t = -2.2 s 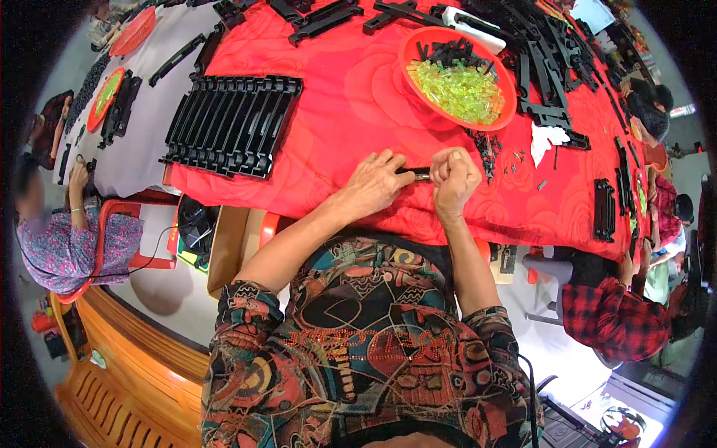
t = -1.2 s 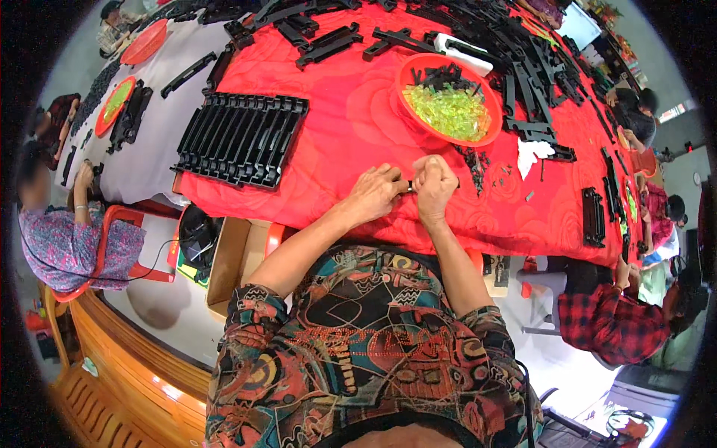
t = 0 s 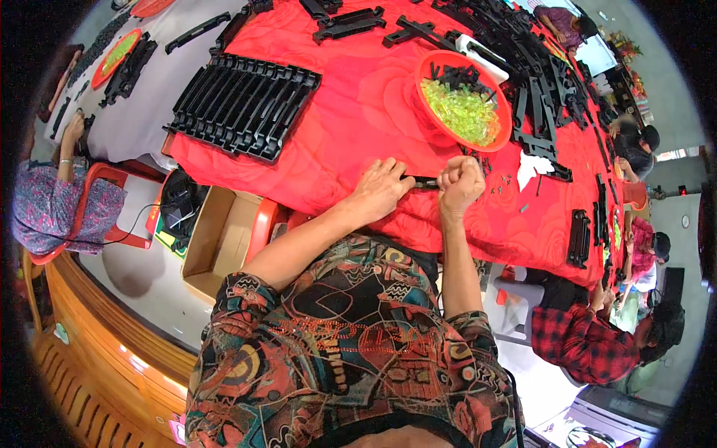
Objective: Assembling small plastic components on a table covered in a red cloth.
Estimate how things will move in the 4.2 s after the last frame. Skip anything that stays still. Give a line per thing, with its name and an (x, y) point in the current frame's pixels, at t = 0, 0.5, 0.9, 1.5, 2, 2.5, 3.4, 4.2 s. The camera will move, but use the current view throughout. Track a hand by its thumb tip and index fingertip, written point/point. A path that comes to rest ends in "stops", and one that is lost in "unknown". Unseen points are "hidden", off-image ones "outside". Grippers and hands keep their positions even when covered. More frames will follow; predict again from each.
long black plastic housing: (419, 183) (411, 180) (404, 179) (412, 181) (424, 177) stops
left hand: (395, 191)/(405, 185) (396, 187)/(403, 182) (399, 190)/(405, 183) (393, 189)/(402, 183) (396, 185)/(404, 176) (407, 187)/(405, 173) (424, 74)/(426, 72) (437, 119)/(432, 119)
right hand: (467, 159)/(452, 165) (453, 156)/(437, 164) (440, 154)/(423, 163) (425, 156)/(411, 164) (468, 165)/(457, 168) (450, 173)/(439, 176) (393, 198)/(398, 197) (419, 187)/(423, 182)

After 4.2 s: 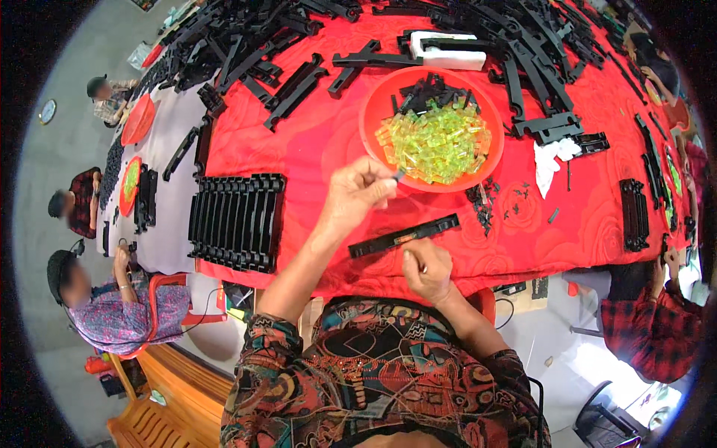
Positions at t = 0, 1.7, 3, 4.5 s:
small black plastic strip: (399, 176) (412, 236) (404, 240) (406, 255)
left hand: (392, 180)/(389, 180) (376, 252)/(376, 243) (383, 240)/(383, 230) (396, 251)/(386, 239)
right hand: (405, 253)/(407, 249) (429, 231)/(434, 231) (418, 234)/(428, 234) (421, 252)/(429, 254)

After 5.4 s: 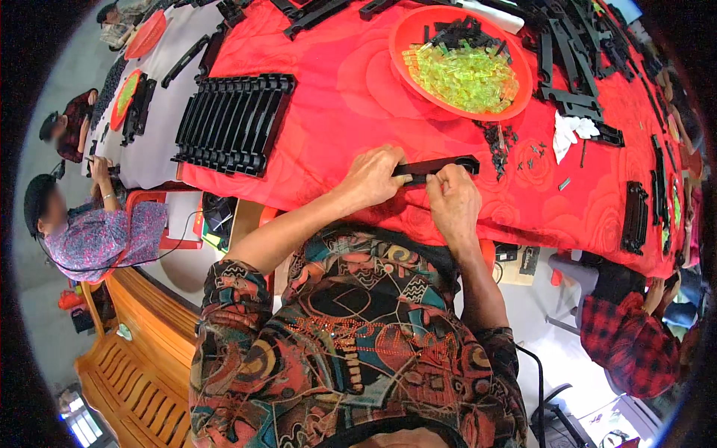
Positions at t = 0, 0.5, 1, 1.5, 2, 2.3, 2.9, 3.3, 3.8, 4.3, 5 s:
small black plastic strip: (416, 180) (413, 177) (417, 175) (427, 171) (422, 174) (422, 175) (423, 177) (420, 177) (415, 178) stops
right hand: (432, 179)/(442, 181) (430, 174)/(441, 177) (434, 172)/(442, 173) (445, 168)/(451, 174) (441, 170)/(448, 175) (439, 171)/(447, 176) (439, 174)/(447, 178) (437, 172)/(444, 177) (429, 173)/(439, 179) stops

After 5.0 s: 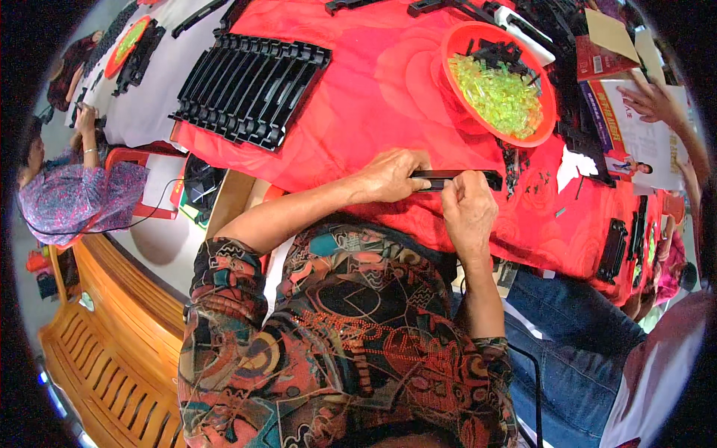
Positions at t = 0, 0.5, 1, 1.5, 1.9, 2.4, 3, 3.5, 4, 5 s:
long black plastic housing: (441, 179) (446, 171) (443, 165) (443, 166) (444, 164) (443, 153) (434, 171) stops
small black plastic strip: (435, 185) (437, 179) (432, 174) (432, 174) (430, 172) (431, 164) (453, 175) (469, 175) (484, 176) (484, 176)
left hand: (426, 187)/(421, 175) (426, 172)/(425, 161) (422, 168)/(415, 158) (421, 166)/(416, 158) (423, 163)/(420, 155) (421, 157)/(417, 150) (418, 167)/(416, 157) (406, 183)/(413, 166) (405, 186)/(428, 175) (413, 191)/(422, 181)
right hand: (450, 184)/(459, 186) (451, 180)/(460, 187) (447, 175)/(456, 181) (446, 174)/(456, 179) (443, 170)/(455, 176) (443, 162)/(457, 167) (463, 177)/(472, 193) (497, 187)/(499, 201) (534, 171)/(512, 166) (468, 159)/(440, 168)

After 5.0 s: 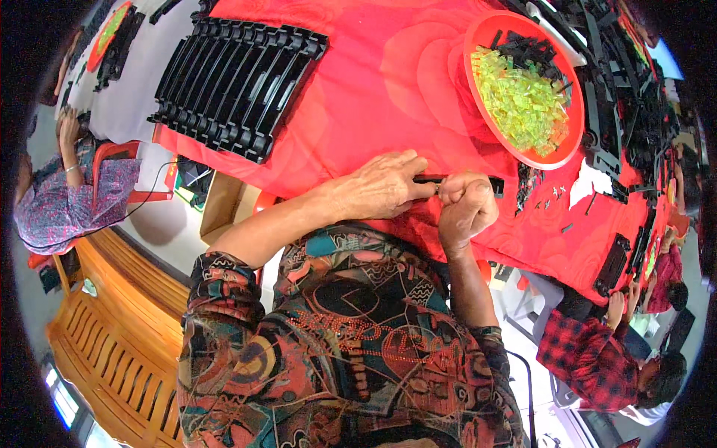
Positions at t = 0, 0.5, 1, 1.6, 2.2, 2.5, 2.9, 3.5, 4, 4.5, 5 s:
long black plastic housing: (437, 185) (435, 186) (451, 177) (447, 175) (444, 177) (444, 177) (444, 177) (441, 178) (442, 175) (443, 171) (445, 169)
small black plastic strip: (495, 195) (495, 195) (495, 195) (492, 200) (441, 231) (443, 218) (453, 178) (442, 183) (446, 189) (444, 187) (447, 182)
thin metal pick tool: hidden hidden (533, 240) (505, 245) (472, 250) (453, 252) hidden hidden hidden hidden hidden
left hand: (416, 201)/(426, 192) (415, 203)/(430, 195) (414, 185)/(439, 178) (410, 188)/(431, 174) (423, 236)/(418, 228) (427, 224)/(421, 217) (402, 186)/(411, 172) (402, 188)/(410, 178) (426, 179)/(423, 163) (424, 175)/(419, 159) (426, 169)/(418, 154)
right hand: (481, 181)/(448, 185) (478, 179)/(450, 192) (560, 210)/(553, 211) (498, 203)/(501, 200) (447, 233)/(451, 227) (452, 218)/(453, 216) (469, 180)/(469, 183) (459, 179)/(466, 186) (455, 185)/(465, 185) (452, 183)/(462, 185) (449, 177)/(462, 180)

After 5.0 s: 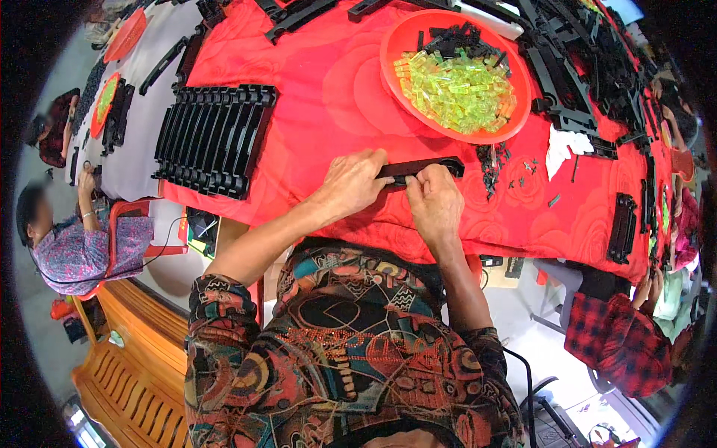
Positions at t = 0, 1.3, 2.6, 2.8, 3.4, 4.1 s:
right hand: (410, 179)/(424, 179) (420, 171)/(428, 173) (423, 171)/(429, 173) (421, 170)/(427, 170) (418, 175)/(423, 173) (421, 177)/(427, 177)

